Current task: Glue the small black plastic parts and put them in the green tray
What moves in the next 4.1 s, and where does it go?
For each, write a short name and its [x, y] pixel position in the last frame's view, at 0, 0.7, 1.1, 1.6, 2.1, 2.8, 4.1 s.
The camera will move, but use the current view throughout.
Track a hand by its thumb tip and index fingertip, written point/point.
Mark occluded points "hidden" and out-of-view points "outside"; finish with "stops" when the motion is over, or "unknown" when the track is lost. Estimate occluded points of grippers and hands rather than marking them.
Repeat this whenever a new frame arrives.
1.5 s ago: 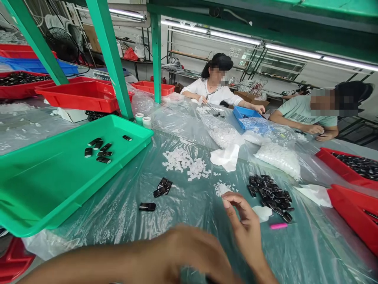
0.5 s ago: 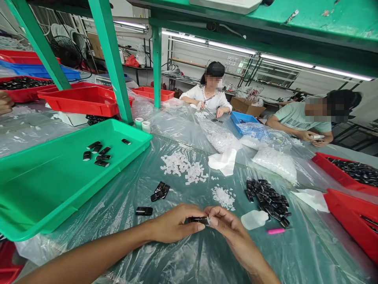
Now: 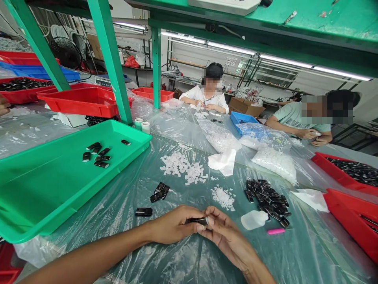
small black plastic part: [198, 221] [197, 209] [187, 186] [122, 174] [53, 160] stops
small black plastic part: [144, 212] [144, 212] [144, 212] [144, 212] [143, 212] [192, 208] [187, 204]
translucent glue bottle: [254, 219] [254, 219] [254, 219] [254, 219] [254, 219] [254, 219] [242, 205]
left hand: [208, 227]/[214, 233] [198, 198]/[208, 211] [190, 185]/[195, 183] [110, 154]/[100, 143] [142, 214]/[149, 210] [195, 215]/[202, 206] [197, 193]/[192, 207]
right hand: [210, 218]/[208, 216] [217, 207]/[214, 205] [223, 207]/[222, 207] [216, 216]/[215, 215] [211, 222]/[208, 220] [267, 217]/[259, 205] [238, 208]/[234, 199]

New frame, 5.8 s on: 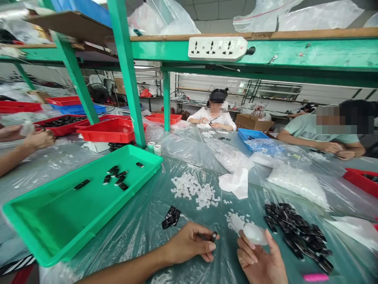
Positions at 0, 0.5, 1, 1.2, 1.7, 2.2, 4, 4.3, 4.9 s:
small black plastic part: [211, 237] [213, 241] [213, 237] [213, 237] [211, 239] [211, 238] [210, 242] stops
translucent glue bottle: [255, 234] [251, 235] [244, 234] [240, 235] [242, 241] [243, 243] hidden hidden [241, 248]
left hand: [218, 249]/[221, 241] [217, 260]/[221, 249] [219, 249]/[220, 240] [218, 248]/[220, 237] [218, 248]/[221, 238] [219, 248]/[221, 238] [218, 253]/[219, 244] [220, 255]/[221, 246] [218, 259]/[219, 249]
right hand: [264, 229]/[256, 237] [259, 227]/[253, 243] [254, 227]/[244, 231] [251, 228]/[243, 232] [247, 236]/[239, 232] [245, 241]/[241, 235] unknown

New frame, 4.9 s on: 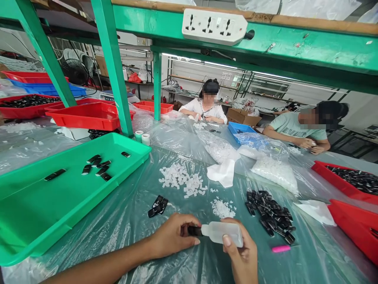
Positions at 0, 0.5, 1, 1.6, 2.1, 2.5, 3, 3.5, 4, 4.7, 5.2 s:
left hand: [201, 244]/[203, 234] [202, 240]/[206, 232] [201, 239]/[204, 228] [202, 238]/[204, 229] [201, 239]/[204, 227] [200, 238]/[203, 228] [199, 240]/[204, 223] [200, 235]/[205, 230] [200, 237]/[202, 226] stops
right hand: [225, 232]/[224, 225] [226, 231]/[224, 225] [229, 229]/[224, 224] [230, 229]/[225, 223] [228, 228]/[225, 223] [227, 229]/[225, 224] [227, 231]/[224, 225] [227, 229]/[225, 223] [229, 225]/[223, 221] stops

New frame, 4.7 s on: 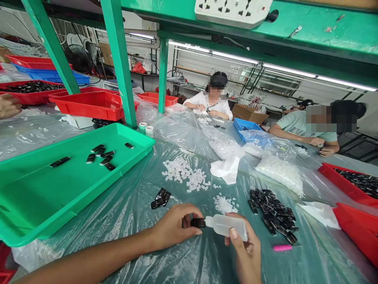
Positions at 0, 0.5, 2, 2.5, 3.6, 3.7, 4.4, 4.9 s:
right hand: [232, 225]/[228, 218] [231, 223]/[227, 218] [236, 213]/[223, 213] [234, 218]/[226, 214] [232, 223]/[226, 218] stops

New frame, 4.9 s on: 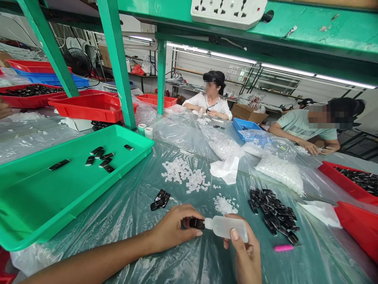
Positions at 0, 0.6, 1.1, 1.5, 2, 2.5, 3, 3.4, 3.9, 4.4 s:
right hand: [233, 224]/[228, 219] [239, 217]/[226, 215] [236, 217]/[225, 214] [234, 221]/[226, 216] [234, 224]/[228, 219] [230, 228]/[228, 219] [241, 219]/[228, 214] [242, 219]/[228, 214] [233, 223]/[227, 216] [232, 227]/[228, 218]

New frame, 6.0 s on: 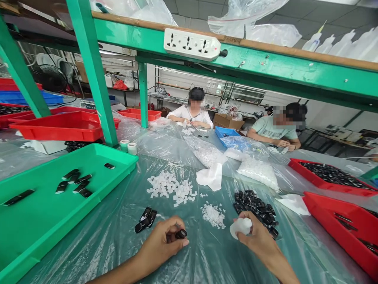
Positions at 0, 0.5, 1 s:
translucent glue bottle: [234, 227] [242, 230] [241, 230]
left hand: [190, 239]/[184, 237] [190, 242]/[186, 239] [192, 249]/[188, 242]

